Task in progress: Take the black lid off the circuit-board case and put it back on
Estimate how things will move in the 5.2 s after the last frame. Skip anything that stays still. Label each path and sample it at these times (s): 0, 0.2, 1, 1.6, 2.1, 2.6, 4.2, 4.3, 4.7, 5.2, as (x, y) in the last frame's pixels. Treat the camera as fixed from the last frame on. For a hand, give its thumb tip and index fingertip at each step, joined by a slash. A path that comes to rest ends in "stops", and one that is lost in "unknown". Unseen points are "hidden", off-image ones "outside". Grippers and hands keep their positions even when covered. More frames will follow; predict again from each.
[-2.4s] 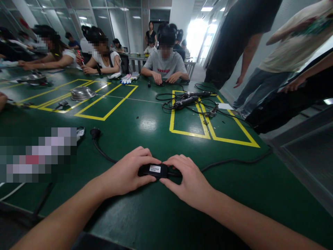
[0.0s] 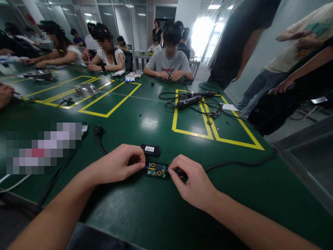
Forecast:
black lid with white label: (150, 149) (150, 149) (152, 151) (158, 168) (158, 169) (157, 169) (157, 169) (158, 168) (159, 164) (155, 152)
left hand: (146, 165)/(141, 171) (147, 165)/(141, 170) (148, 155)/(152, 147) (153, 175)/(160, 165) (153, 175)/(159, 165) (153, 175)/(159, 166) (153, 175)/(158, 166) (154, 174)/(159, 166) (154, 171)/(160, 163) (149, 156)/(151, 156)
right hand: (171, 170)/(170, 176) (171, 169)/(171, 177) (173, 170)/(169, 169) (169, 179)/(164, 166) (166, 178)/(162, 168) (166, 177)/(161, 168) unknown

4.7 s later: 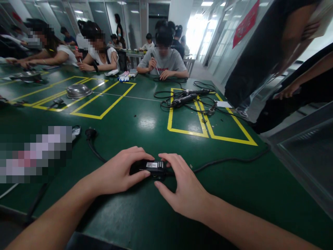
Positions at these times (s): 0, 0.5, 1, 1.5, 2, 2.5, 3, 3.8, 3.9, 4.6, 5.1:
black lid with white label: (154, 165) (150, 153) (150, 153) (150, 153) (150, 153) (151, 154) (154, 157) (154, 169) (154, 170) (146, 152) (148, 150)
left hand: (150, 172)/(156, 164) (145, 157)/(146, 157) (142, 169)/(140, 173) (143, 167)/(138, 174) (143, 164)/(143, 168) (145, 157)/(151, 153) (147, 161)/(154, 153) (149, 176)/(154, 170) (149, 177)/(154, 171) (141, 157)/(142, 155) (144, 171)/(140, 173)
right hand: (159, 182)/(156, 160) (163, 177)/(160, 175) (164, 172)/(164, 175) (166, 170)/(167, 178) (169, 171)/(166, 175) (170, 171)/(169, 176) (176, 176)/(170, 164) (160, 178)/(160, 171) (160, 177)/(159, 170) (166, 173)/(165, 174) (164, 172)/(164, 174)

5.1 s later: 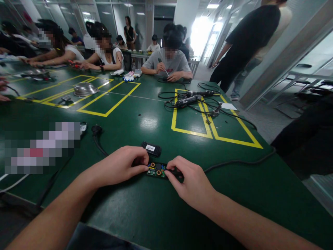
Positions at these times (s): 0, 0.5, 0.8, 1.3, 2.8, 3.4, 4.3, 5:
black lid with white label: (151, 149) (151, 149) (151, 149) (156, 167) (152, 150) (152, 150) (153, 153) (157, 169)
left hand: (147, 169)/(144, 170) (147, 164)/(143, 170) (148, 154)/(154, 153) (151, 174)/(160, 161) (146, 168)/(141, 169) (146, 165)/(143, 170) (148, 155)/(154, 149) (151, 176)/(158, 166)
right hand: (167, 170)/(167, 173) (169, 168)/(170, 176) (169, 168)/(168, 175) (167, 174)/(166, 155) (169, 170)/(168, 174) (170, 169)/(169, 175) (172, 168)/(168, 160) (165, 178)/(165, 169)

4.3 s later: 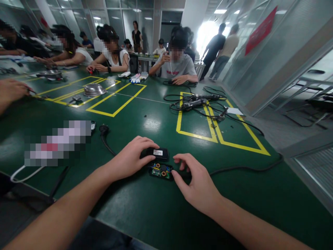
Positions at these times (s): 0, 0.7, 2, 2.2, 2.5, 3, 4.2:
black lid with white label: (159, 153) (162, 170) (157, 152) stops
left hand: (153, 156)/(159, 150) (156, 176)/(163, 167) (153, 158)/(152, 158) (152, 170)/(149, 170) (152, 169)/(148, 170) (151, 165)/(149, 169) (150, 155)/(157, 149)
right hand: (177, 170)/(173, 161) (169, 179)/(169, 170) (173, 173)/(172, 172) (172, 173)/(172, 174) (172, 173)/(171, 175) (174, 170)/(173, 177) (176, 173)/(173, 174)

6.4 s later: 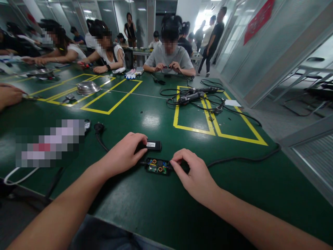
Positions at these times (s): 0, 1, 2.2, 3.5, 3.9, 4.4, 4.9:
black lid with white label: (151, 145) (153, 146) (153, 145) (159, 165) (158, 151) (155, 147) (155, 147)
left hand: (146, 150)/(146, 148) (147, 160)/(146, 164) (148, 149)/(153, 147) (155, 172)/(162, 161) (155, 155)/(157, 147) (150, 162)/(147, 162) (149, 160)/(145, 165)
right hand: (173, 162)/(174, 167) (172, 165)/(170, 169) (173, 168)/(170, 168) (167, 173)/(165, 164) (167, 172)/(165, 157) (170, 168)/(169, 170) (171, 166)/(170, 169)

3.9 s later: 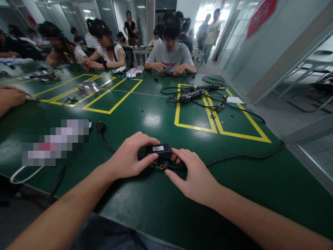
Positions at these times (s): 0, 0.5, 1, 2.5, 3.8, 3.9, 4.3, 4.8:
black lid with white label: (159, 149) (156, 145) (156, 145) (161, 163) (157, 147) stops
left hand: (156, 154)/(158, 146) (151, 160)/(148, 161) (151, 159)/(147, 164) (154, 170)/(164, 160) (148, 164)/(146, 165) (149, 163)/(147, 165) (149, 160)/(146, 163) (151, 150)/(158, 145)
right hand: (168, 170)/(166, 155) (172, 166)/(171, 169) (172, 164)/(171, 167) (169, 171)/(167, 163) (171, 167)/(171, 169) (171, 167)/(170, 169) (173, 165)/(172, 170) (174, 164)/(172, 168)

